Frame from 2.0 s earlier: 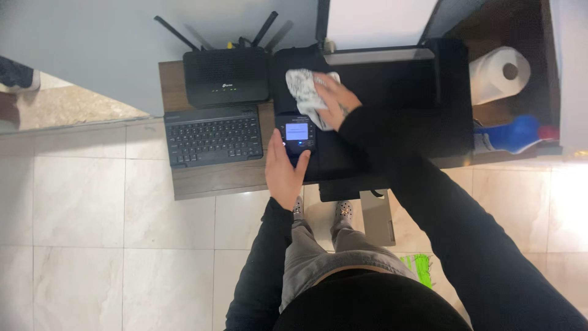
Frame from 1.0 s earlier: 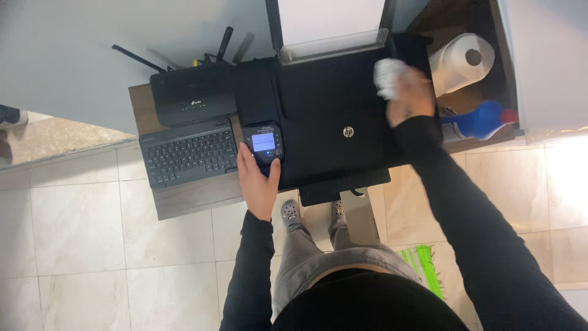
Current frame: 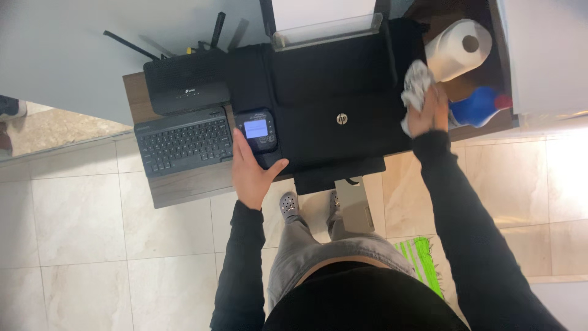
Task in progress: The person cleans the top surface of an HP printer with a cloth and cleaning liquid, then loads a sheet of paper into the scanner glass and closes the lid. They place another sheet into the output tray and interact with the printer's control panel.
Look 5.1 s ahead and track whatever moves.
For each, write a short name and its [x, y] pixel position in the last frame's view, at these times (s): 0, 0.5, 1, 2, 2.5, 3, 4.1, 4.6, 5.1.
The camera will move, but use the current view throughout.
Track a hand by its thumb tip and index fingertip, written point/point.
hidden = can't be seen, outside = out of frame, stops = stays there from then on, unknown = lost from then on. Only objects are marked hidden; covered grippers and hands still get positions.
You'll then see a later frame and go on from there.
white patterned cloth: [416, 90] [289, 163] [302, 156] [335, 130] [326, 141] [407, 137] [339, 188] [254, 168] [260, 125]
left hand: [287, 162]/[236, 130] [255, 159]/[237, 137] [242, 165]/[231, 148] unknown
right hand: [415, 102]/[426, 86] [298, 181]/[288, 163] [311, 181]/[303, 154] [334, 154]/[336, 126] [336, 162]/[332, 134] [406, 150]/[420, 128] [350, 205]/[341, 184] [269, 187]/[245, 178] [269, 146]/[255, 125]

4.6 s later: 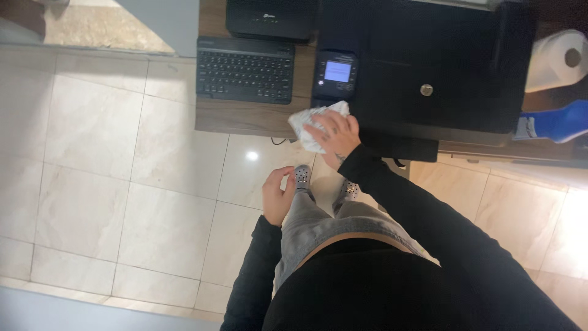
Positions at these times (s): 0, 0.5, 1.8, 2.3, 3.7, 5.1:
white patterned cloth: [312, 125] [326, 79] [455, 202] [465, 208] outside outside
black HP scanner lid: [436, 73] [436, 73] [500, 31] outside [472, 51] [466, 53]
left hand: [292, 177]/[291, 169] [313, 130]/[312, 120] [409, 35]/[415, 26] outside [389, 78]/[391, 71] [389, 95]/[394, 86]
right hand: [323, 147]/[307, 130] [337, 106]/[333, 79] [431, 205]/[437, 190] [437, 210]/[445, 196] [570, 151]/[573, 154] [462, 95]/[459, 82]

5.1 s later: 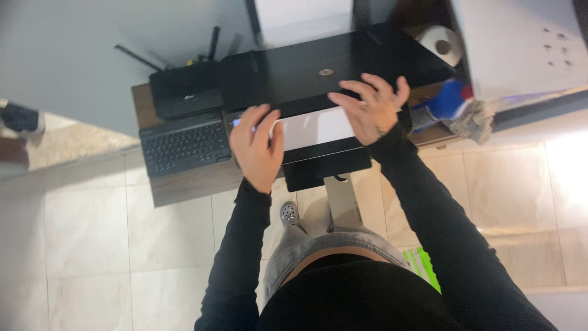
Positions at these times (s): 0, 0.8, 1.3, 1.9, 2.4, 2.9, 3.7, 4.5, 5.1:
black HP scanner lid: [335, 71] [338, 43] [329, 36] [330, 34] [325, 33] [328, 31] [312, 43] [323, 51] [310, 48]
white paper sheet: [314, 128] [314, 128] [337, 92] [337, 89] [341, 87] [333, 68] [329, 62] [338, 104] [336, 94]
left hand: [277, 126]/[275, 119] [307, 143]/[301, 120] [299, 144]/[305, 108] [291, 150]/[303, 103] [291, 139]/[299, 111] [281, 96]/[284, 88] [275, 79]/[271, 76] [296, 156]/[302, 127] [326, 139]/[317, 113]
right hand: [346, 103]/[334, 96] [372, 74]/[349, 53] [373, 58]/[352, 36] [376, 55]/[356, 33] [372, 52]/[354, 27] [369, 53]/[359, 23] [372, 55]/[368, 36] [377, 66]/[361, 42] [373, 63]/[371, 41]

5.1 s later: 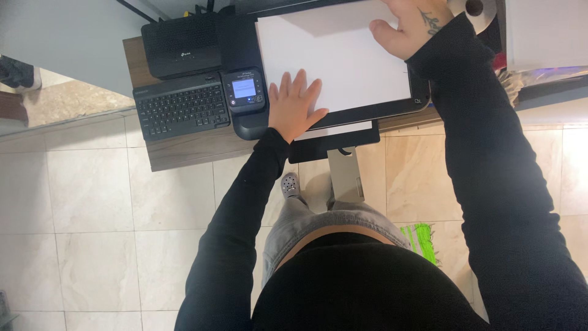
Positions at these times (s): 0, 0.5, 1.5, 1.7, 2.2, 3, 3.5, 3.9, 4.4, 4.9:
black HP scanner lid: [308, 4] [323, 7] [330, 9] [352, 36] [342, 64] [338, 64] stops
left hand: [324, 111]/[315, 83] [321, 115]/[309, 89] [295, 159]/[288, 143] [281, 169]/[275, 156] [274, 181]/[271, 173] [293, 177]/[292, 168] [294, 174]/[292, 166] [285, 191]/[280, 183] [280, 205]/[274, 200] [280, 195]/[275, 189]
right hand: [377, 23]/outside [379, 32]/outside [378, 25]/[368, 5] [378, 79]/[361, 66] [361, 124]/[340, 115] [364, 153]/[357, 140] [384, 128]/[381, 119] outside outside outside

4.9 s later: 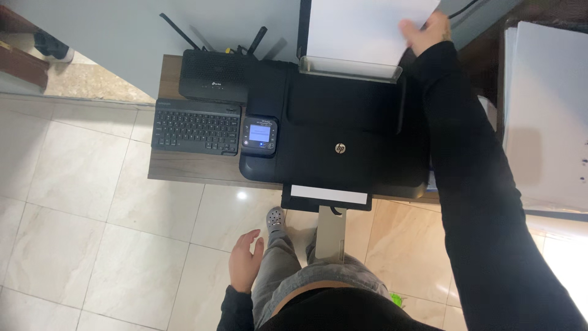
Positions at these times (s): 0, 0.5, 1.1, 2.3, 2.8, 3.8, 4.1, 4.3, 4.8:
white paper stack: [363, 32] [363, 31] [347, 44] hidden hidden hidden hidden hidden hidden
left hand: [261, 239]/[258, 231] [259, 235]/[257, 226] [260, 230]/[259, 221] [277, 208]/[280, 203] [290, 189]/[293, 185] [295, 192]/[295, 195] [293, 194]/[294, 198] stops
right hand: [406, 19]/[407, 22] [408, 23]/[408, 24] [405, 44]/[409, 37] [373, 216]/[375, 208] [365, 198]/[366, 200] stops

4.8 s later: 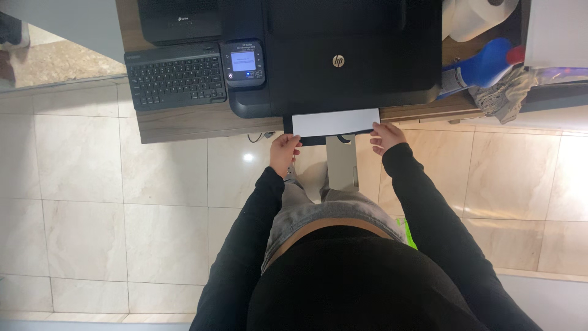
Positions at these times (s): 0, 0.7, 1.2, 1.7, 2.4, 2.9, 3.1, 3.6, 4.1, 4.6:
left hand: [297, 137]/[298, 139] [297, 135]/[299, 137] [298, 132]/[299, 137] [298, 136]/[299, 140] [295, 137]/[296, 140] [292, 144]/[294, 147] [290, 156]/[291, 159] [297, 186]/[299, 187] [291, 205]/[292, 202] [290, 223]/[292, 220]
right hand: [375, 124]/[374, 126] [374, 130]/[374, 131] [373, 129]/[374, 129] [375, 126]/[374, 128] [371, 134]/[372, 135] [374, 149]/[373, 149] [367, 163]/[365, 163] [382, 158]/[380, 157] [374, 167]/[373, 165] [381, 184]/[380, 181]

